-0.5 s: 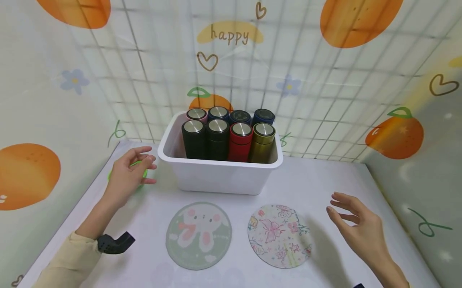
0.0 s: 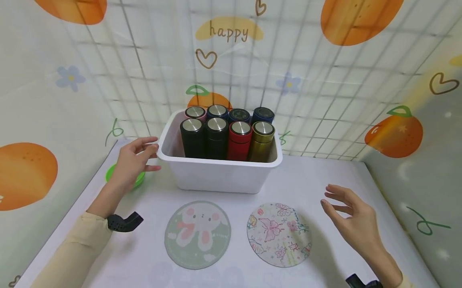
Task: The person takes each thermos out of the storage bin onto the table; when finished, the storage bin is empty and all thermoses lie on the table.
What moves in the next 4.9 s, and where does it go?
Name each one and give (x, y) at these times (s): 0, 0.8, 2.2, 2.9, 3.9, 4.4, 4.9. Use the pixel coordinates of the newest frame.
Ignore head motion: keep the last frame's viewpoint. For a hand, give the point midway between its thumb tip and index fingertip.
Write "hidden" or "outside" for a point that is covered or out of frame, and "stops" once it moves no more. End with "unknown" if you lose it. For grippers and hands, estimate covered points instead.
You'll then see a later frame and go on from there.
right hand: (322, 195) (324, 189) (296, 152) (280, 138) (262, 130) (260, 131) (261, 136)

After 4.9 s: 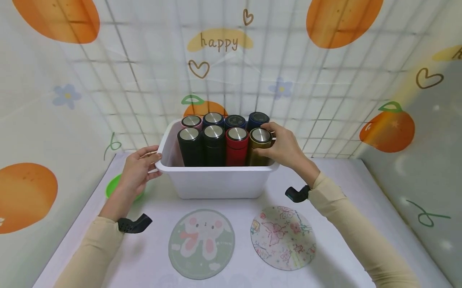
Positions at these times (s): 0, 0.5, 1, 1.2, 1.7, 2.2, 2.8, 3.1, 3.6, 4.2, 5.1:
gold thermos: (258, 150) (258, 150) (264, 145) (266, 143) (271, 136) (282, 124) (304, 116) (313, 116) (320, 120) (311, 132) (297, 141)
right hand: (257, 140) (258, 140) (265, 129) (268, 126) (278, 114) (294, 102) (320, 92) (329, 92) (336, 95) (322, 108) (302, 120)

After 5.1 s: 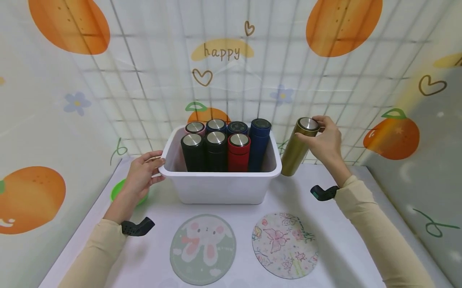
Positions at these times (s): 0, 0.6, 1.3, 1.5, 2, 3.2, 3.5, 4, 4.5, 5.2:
gold thermos: (298, 147) (292, 150) stops
right hand: (303, 126) (296, 129) (293, 130) (293, 131) (294, 128) (278, 118) (271, 120) (262, 123) (258, 124) (254, 128)

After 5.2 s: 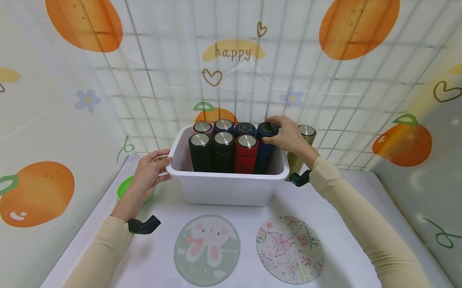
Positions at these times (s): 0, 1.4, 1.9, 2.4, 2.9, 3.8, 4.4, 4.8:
large blue thermos with black lid: (265, 148) (269, 145) (272, 142) (277, 135) (281, 130) (298, 122) (316, 120) (331, 125)
right hand: (262, 130) (270, 124) (273, 121) (278, 114) (283, 110) (308, 100) (331, 98) (347, 103)

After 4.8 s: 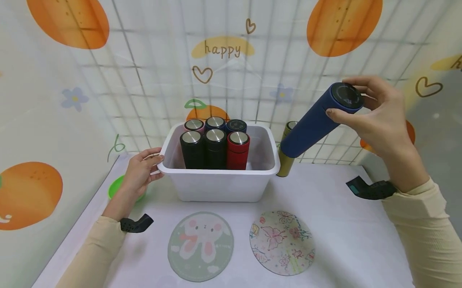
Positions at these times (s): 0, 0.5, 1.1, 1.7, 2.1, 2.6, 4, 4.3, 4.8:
large blue thermos with black lid: (319, 121) (327, 126) (333, 136) (332, 142) (328, 142) (323, 147) (314, 149) stops
right hand: (334, 99) (342, 105) (344, 115) (341, 118) (337, 120) (329, 124) (318, 127) stops

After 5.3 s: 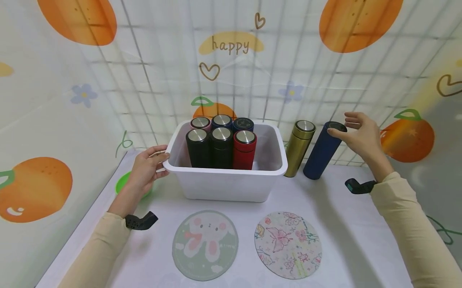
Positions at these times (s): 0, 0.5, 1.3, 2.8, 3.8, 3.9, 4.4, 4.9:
right hand: (335, 120) (337, 117) (321, 114) (294, 128) (272, 135) (270, 136) (262, 138) (252, 141)

